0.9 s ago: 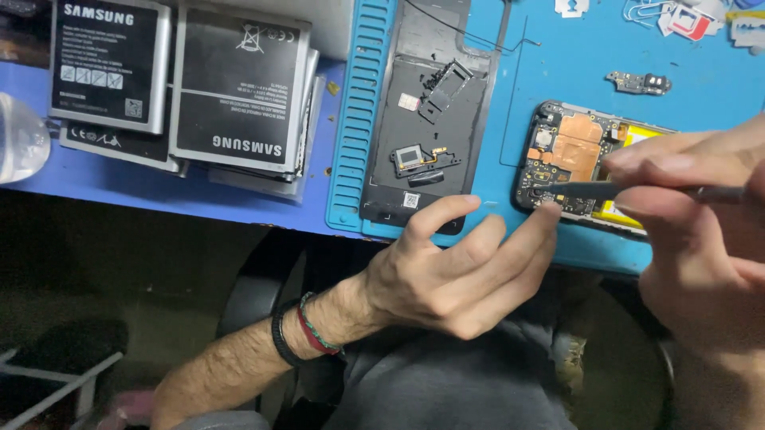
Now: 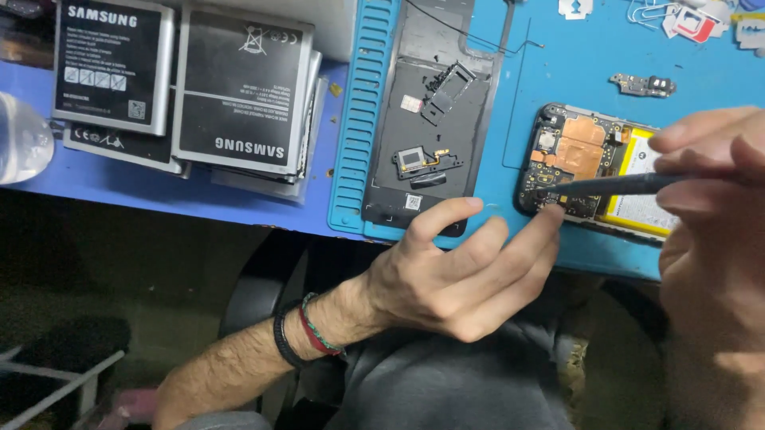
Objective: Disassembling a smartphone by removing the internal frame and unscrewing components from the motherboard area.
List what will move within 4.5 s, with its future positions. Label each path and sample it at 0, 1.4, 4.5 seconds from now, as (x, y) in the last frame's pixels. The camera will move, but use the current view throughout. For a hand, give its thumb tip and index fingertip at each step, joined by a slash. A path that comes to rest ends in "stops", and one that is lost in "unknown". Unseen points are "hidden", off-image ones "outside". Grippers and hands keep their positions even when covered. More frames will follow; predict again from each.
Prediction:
gray precision screwdriver: (651, 183) (650, 169) outside
left hand: (542, 258)/(541, 246) (545, 250)/(541, 242) (598, 251)/(618, 113)
right hand: (706, 176)/(719, 136) (684, 172)/(736, 108) outside

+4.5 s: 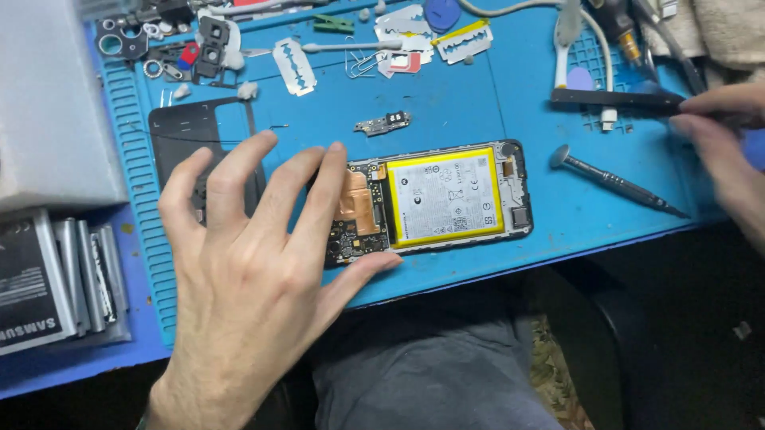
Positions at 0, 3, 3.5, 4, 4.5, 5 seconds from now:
black Kaisi tweezers: (663, 104) hidden (414, 94) (396, 123) (391, 133) (387, 127)
left hand: (400, 258)/(330, 153) (383, 276)/(282, 180) (378, 280)/(280, 193) (376, 282)/(280, 204) (376, 282)/(278, 195) (378, 283)/(279, 195)

